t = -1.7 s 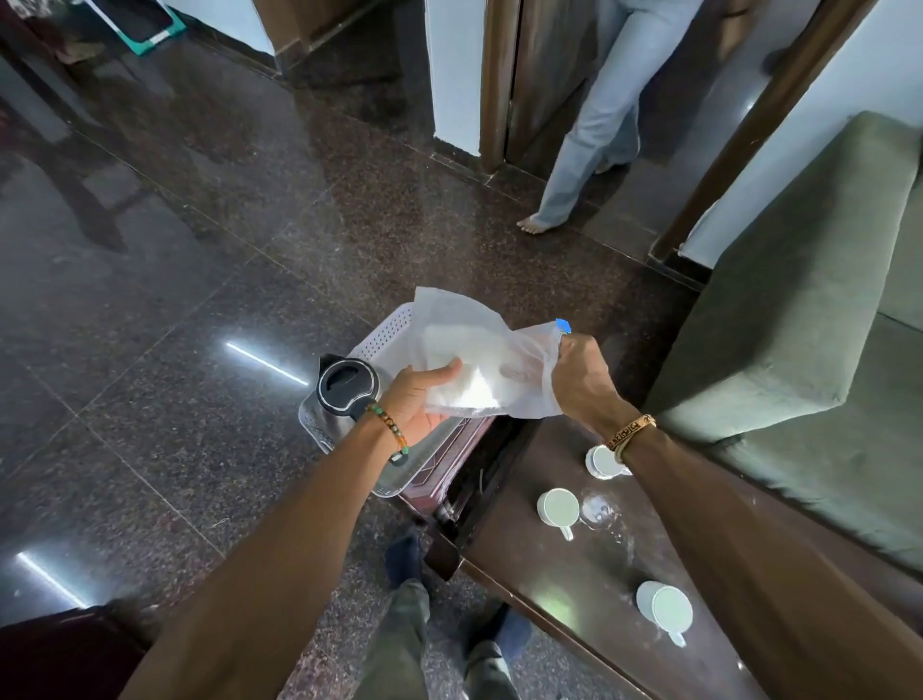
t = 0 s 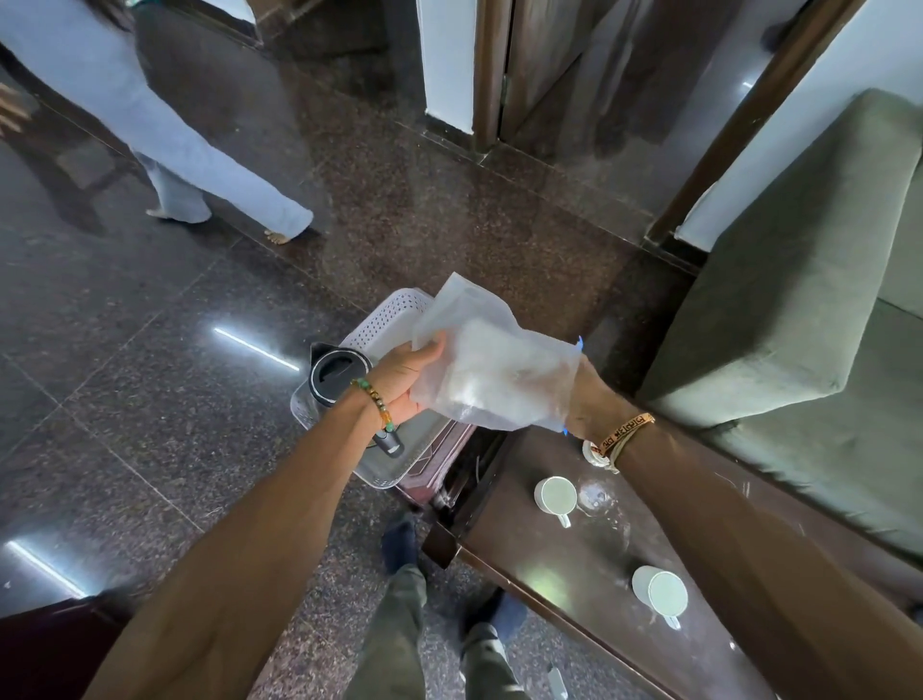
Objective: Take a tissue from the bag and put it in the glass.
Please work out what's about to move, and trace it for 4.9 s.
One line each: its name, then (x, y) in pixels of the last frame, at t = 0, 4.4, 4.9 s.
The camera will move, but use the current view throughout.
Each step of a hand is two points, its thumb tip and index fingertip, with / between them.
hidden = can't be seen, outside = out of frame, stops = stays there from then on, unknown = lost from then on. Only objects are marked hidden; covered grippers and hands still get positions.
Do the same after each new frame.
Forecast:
translucent zip bag: (498, 361) (439, 343) (431, 375)
white tissue: (490, 369) (434, 367) (487, 345)
left hand: (454, 339)/(466, 339) (406, 358)/(402, 364) (475, 345)/(480, 340)
right hand: (533, 362)/(517, 360) (436, 377)/(443, 383) (486, 336)/(489, 333)

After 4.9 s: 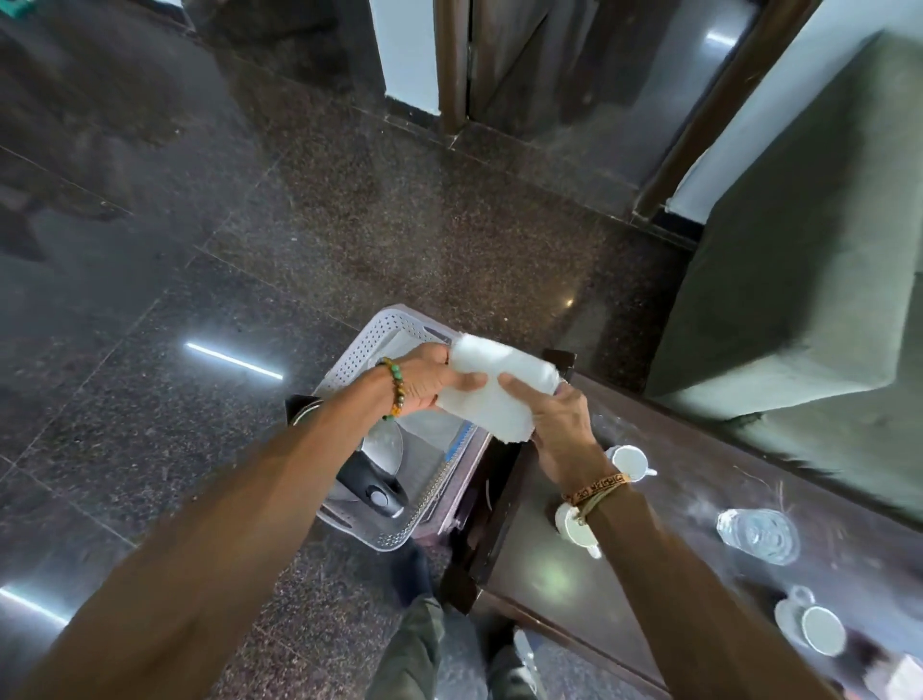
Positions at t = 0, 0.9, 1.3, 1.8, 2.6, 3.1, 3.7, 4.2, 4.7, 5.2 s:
white tissue: (500, 385) (842, 600) outside outside outside outside outside outside outside outside
left hand: (486, 387)/(489, 376) (849, 646)/(827, 619) outside outside outside outside outside outside outside outside
right hand: (500, 378)/(503, 372) (880, 652)/(852, 689) outside outside outside outside outside outside outside outside

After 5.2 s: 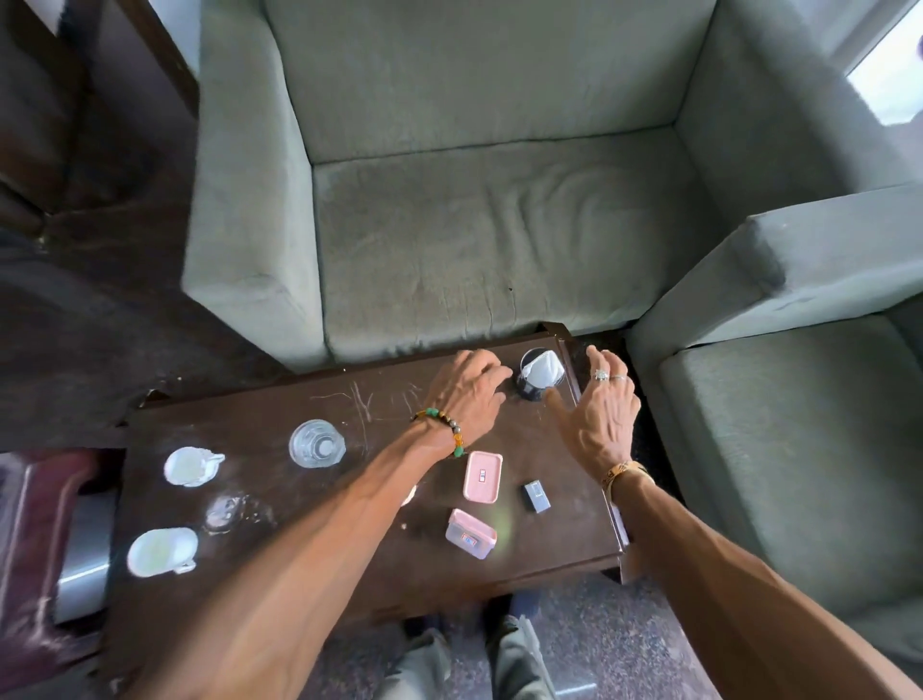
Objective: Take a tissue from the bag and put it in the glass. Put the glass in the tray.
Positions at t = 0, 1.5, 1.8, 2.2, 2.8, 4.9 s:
white cup: (297, 545) (297, 545) (297, 545) (297, 545) (297, 545) outside
left hand: (500, 394)/(504, 374) outside outside outside outside outside
right hand: (546, 391)/(589, 352) outside/(351, 605) outside/(47, 691) outside outside/(70, 620) outside

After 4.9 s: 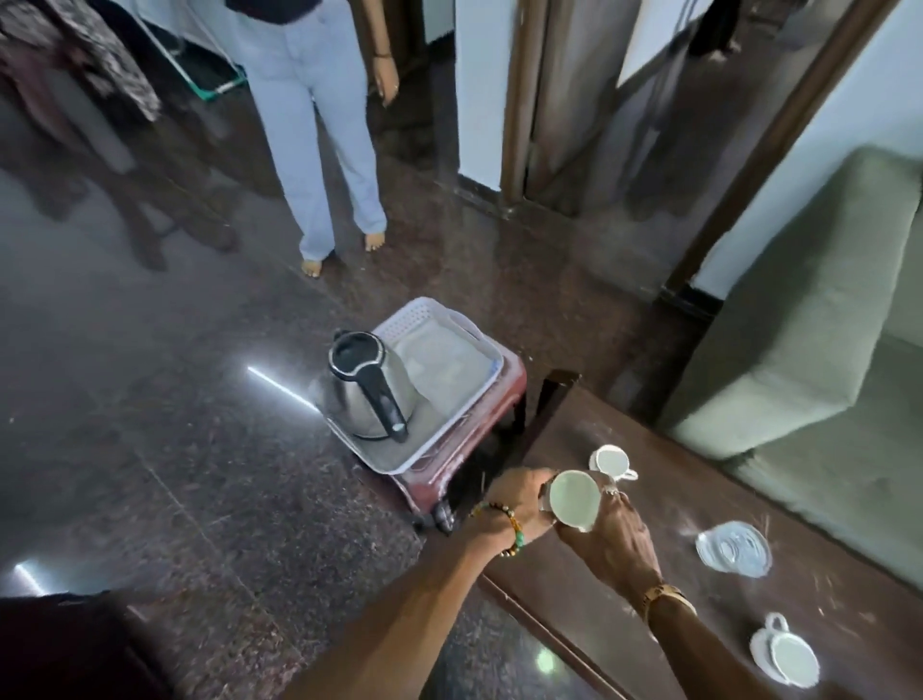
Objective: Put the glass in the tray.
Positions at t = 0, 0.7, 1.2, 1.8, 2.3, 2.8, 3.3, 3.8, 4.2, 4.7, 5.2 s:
white cup: (574, 499) (455, 364) (423, 303) (415, 317) (416, 325) stops
left hand: (558, 505)/(557, 479) (443, 384)/(444, 348) (408, 318)/(412, 290) (386, 322)/(401, 303) (393, 325)/(407, 313) (396, 276)/(402, 266) (466, 159)/(457, 131) (583, 195)/(582, 143) (743, 349)/(762, 264) outside outside
right hand: (552, 525)/(580, 487) (433, 377)/(461, 335) (411, 319)/(430, 279) (408, 334)/(431, 305) (413, 340)/(432, 311) (404, 297)/(438, 263) (503, 183)/(562, 117) (688, 226)/(802, 157) outside outside unknown

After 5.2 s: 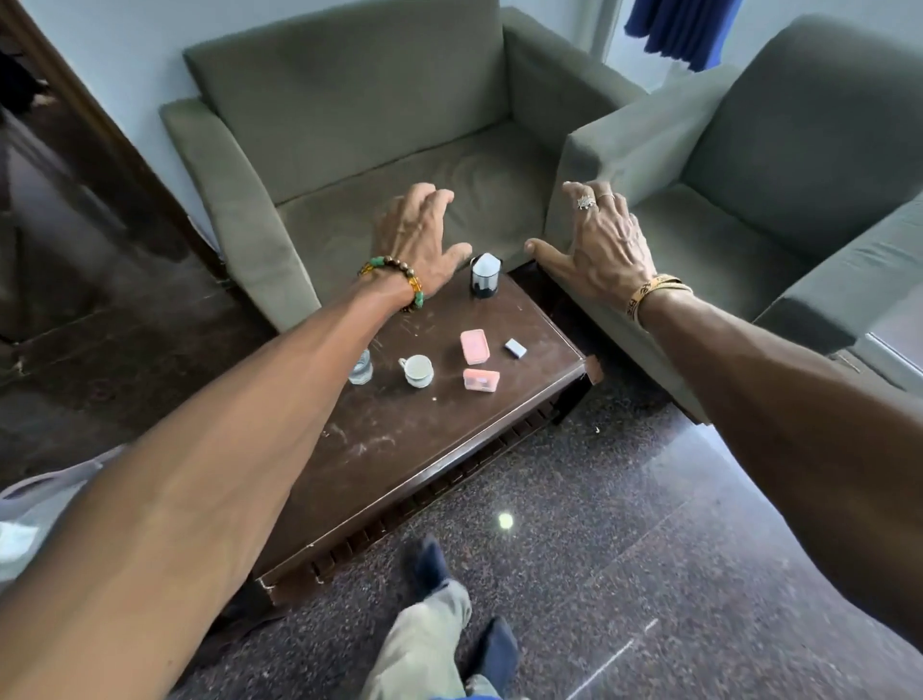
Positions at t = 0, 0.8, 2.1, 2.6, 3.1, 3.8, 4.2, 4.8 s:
white cup: (417, 371) (417, 371) (416, 370) (295, 326) (82, 475) outside outside (54, 505)
left hand: (466, 248)/(446, 200) (459, 283)/(445, 256) (417, 376)/(406, 366) (306, 338)/(283, 325) (84, 505)/(50, 493) outside outside outside
right hand: (531, 241)/(572, 188) (498, 277)/(522, 242) (412, 373)/(410, 353) (303, 338)/(283, 313) (56, 520)/(52, 468) outside outside (36, 519)/(26, 490)

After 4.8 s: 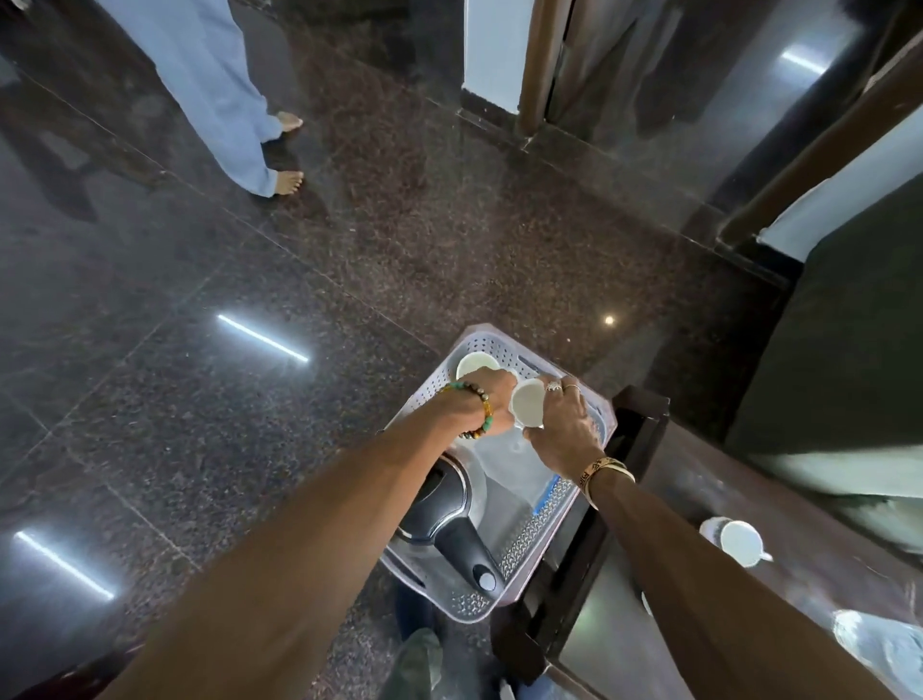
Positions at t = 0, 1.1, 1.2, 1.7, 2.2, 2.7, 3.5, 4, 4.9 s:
left hand: (501, 412)/(504, 404) (517, 408)/(520, 383) (533, 408)/(536, 378) (783, 463)/(742, 401) outside unknown
right hand: (529, 429)/(544, 385) (553, 428)/(560, 370) (563, 432)/(580, 368) (806, 506)/(867, 395) outside unknown

